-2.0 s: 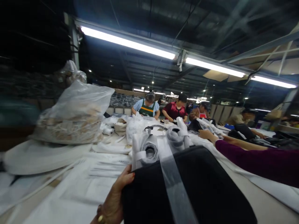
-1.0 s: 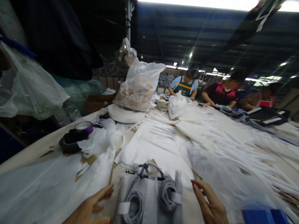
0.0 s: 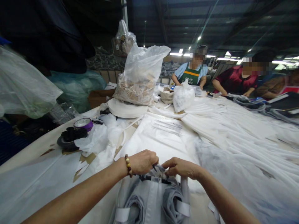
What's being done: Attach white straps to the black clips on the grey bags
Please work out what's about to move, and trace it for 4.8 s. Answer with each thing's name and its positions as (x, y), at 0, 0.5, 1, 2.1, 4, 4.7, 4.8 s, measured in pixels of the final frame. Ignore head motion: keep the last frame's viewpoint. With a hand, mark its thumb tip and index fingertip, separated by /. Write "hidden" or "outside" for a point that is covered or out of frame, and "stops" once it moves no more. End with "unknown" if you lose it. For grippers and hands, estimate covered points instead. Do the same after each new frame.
folded grey and black bag with straps: (152, 205) (153, 202) (154, 204) (154, 207) (156, 215) stops
left hand: (150, 165)/(155, 170) (158, 172)/(160, 170) (163, 175)/(166, 174) (165, 178)/(169, 179) (152, 157)/(152, 155) (145, 175)/(153, 173) (147, 176)/(154, 176)
right hand: (170, 175)/(162, 178) (171, 177)/(162, 174) (174, 175)/(171, 174) (176, 179)/(173, 179) (188, 195)/(192, 199) (148, 166)/(150, 166) (151, 167)/(152, 164)

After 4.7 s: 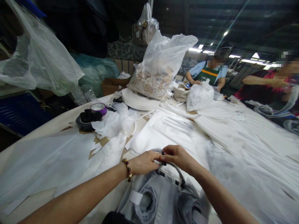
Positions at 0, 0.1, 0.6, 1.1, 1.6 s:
folded grey and black bag with straps: (163, 204) (163, 203) (166, 202) (167, 202) (169, 202)
left hand: (158, 167)/(165, 167) (159, 169)/(166, 170) (173, 159)/(172, 166) (169, 167)/(172, 167) (176, 167)/(179, 167)
right hand: (161, 159)/(163, 160) (164, 160)/(165, 158) (173, 158)/(180, 159) (174, 159)/(180, 161) (178, 160)/(185, 164)

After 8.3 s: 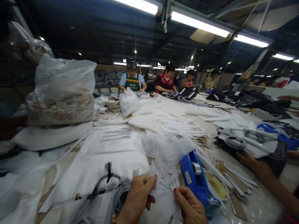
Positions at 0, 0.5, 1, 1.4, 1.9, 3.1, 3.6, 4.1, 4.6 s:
folded grey and black bag with straps: (104, 209) (104, 209) (104, 209) (104, 209) (104, 209) (104, 209) (104, 209) (92, 209) (95, 216)
small clear printed plastic bag: (164, 199) (153, 203) (98, 218) (99, 223) (108, 211) (97, 220) (103, 217) stops
left hand: (156, 173)/(152, 189) (146, 176)/(144, 192) (68, 209)/(58, 223) outside/(74, 215) outside/(108, 218) outside (69, 196)/(77, 187) (76, 195)/(83, 189) (73, 196)/(84, 185)

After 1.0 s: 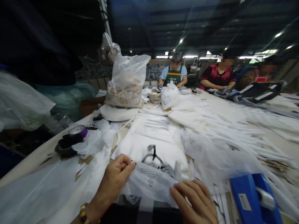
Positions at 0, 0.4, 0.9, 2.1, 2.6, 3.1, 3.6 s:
folded grey and black bag with straps: (148, 200) (148, 200) (148, 200) (148, 200) (148, 200) (150, 179) (152, 185)
left hand: (136, 166)/(130, 171) (132, 181)/(139, 172) (154, 203)/(155, 188) (130, 203)/(134, 202) (127, 157)/(131, 153) (130, 158)/(134, 157) (129, 158)/(135, 154)
right hand: (181, 202)/(170, 196) (169, 197)/(161, 195) (165, 189)/(156, 179) (154, 196)/(153, 197) (161, 151)/(157, 152) (155, 161)/(156, 162) (155, 156)/(156, 157)

